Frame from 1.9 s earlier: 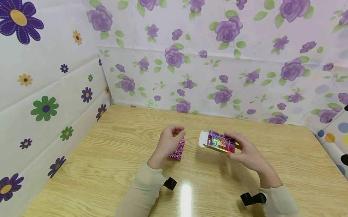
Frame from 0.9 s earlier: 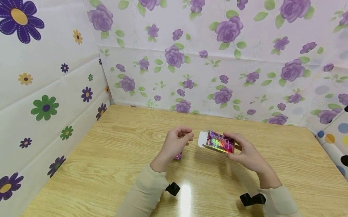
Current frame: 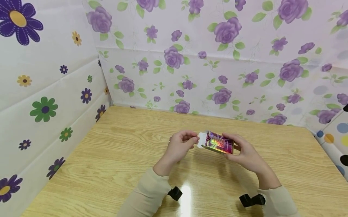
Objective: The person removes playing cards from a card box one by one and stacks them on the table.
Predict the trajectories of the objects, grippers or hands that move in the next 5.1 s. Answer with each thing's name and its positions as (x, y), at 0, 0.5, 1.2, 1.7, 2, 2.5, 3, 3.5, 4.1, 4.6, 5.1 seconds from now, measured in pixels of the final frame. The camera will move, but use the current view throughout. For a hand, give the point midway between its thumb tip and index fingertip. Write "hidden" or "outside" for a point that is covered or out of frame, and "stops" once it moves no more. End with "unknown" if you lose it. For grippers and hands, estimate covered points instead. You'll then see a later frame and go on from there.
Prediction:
pink patterned playing card: hidden hidden hidden hidden (204, 140) (204, 140) (202, 138) (202, 136) (201, 136) stops
left hand: (195, 136) (196, 138) (199, 142) (201, 144) (201, 144) (197, 142) (195, 139) (192, 136) (190, 134) (188, 132) (187, 131)

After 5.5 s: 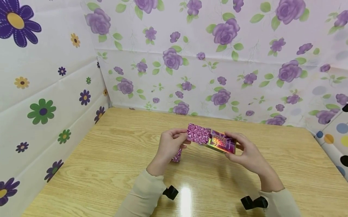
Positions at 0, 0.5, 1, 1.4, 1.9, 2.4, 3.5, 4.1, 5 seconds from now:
pink patterned playing card: (199, 134) (198, 133) (197, 132) (196, 132) (192, 132) (189, 132) (183, 138) (180, 139) (176, 141)
left hand: (186, 132) (184, 131) (182, 130) (180, 129) (178, 128) (176, 127) (173, 128) stops

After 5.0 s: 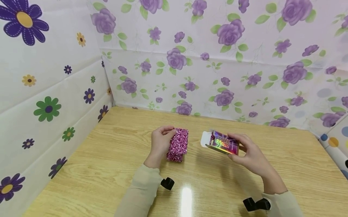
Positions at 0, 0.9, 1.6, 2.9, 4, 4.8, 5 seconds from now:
pink patterned playing card: (179, 141) (177, 143) (177, 146) (175, 149) stops
left hand: (174, 128) (172, 130) (171, 132) (170, 136) stops

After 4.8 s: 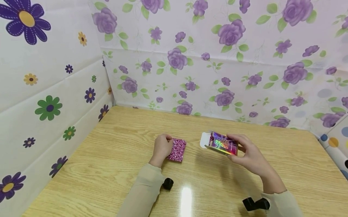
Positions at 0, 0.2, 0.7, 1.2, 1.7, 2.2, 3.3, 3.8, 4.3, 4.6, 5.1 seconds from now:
left hand: (171, 138) (170, 137) (170, 135) (173, 132) (176, 131) (179, 131) (186, 132) (190, 134) (194, 135) (197, 136) (198, 137)

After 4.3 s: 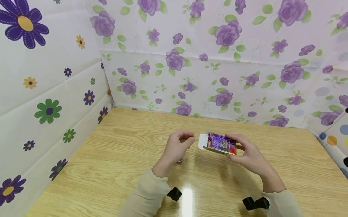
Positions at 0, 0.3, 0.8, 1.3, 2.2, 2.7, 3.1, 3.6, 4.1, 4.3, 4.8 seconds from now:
left hand: (192, 136) (195, 136) (197, 137) (198, 139) (201, 144) (200, 143) (200, 142) (198, 142) (196, 141) (196, 140) (194, 138)

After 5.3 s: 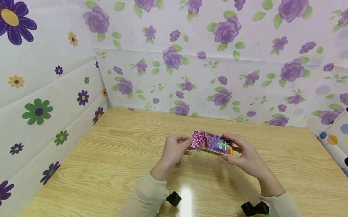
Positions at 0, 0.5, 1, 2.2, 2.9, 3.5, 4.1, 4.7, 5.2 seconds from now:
pink patterned playing card: (198, 139) (197, 138) (197, 138) (191, 136) (188, 138) (184, 140) (181, 141) (177, 142) (177, 143)
left hand: (190, 138) (188, 137) (186, 135) (176, 132) (174, 131) stops

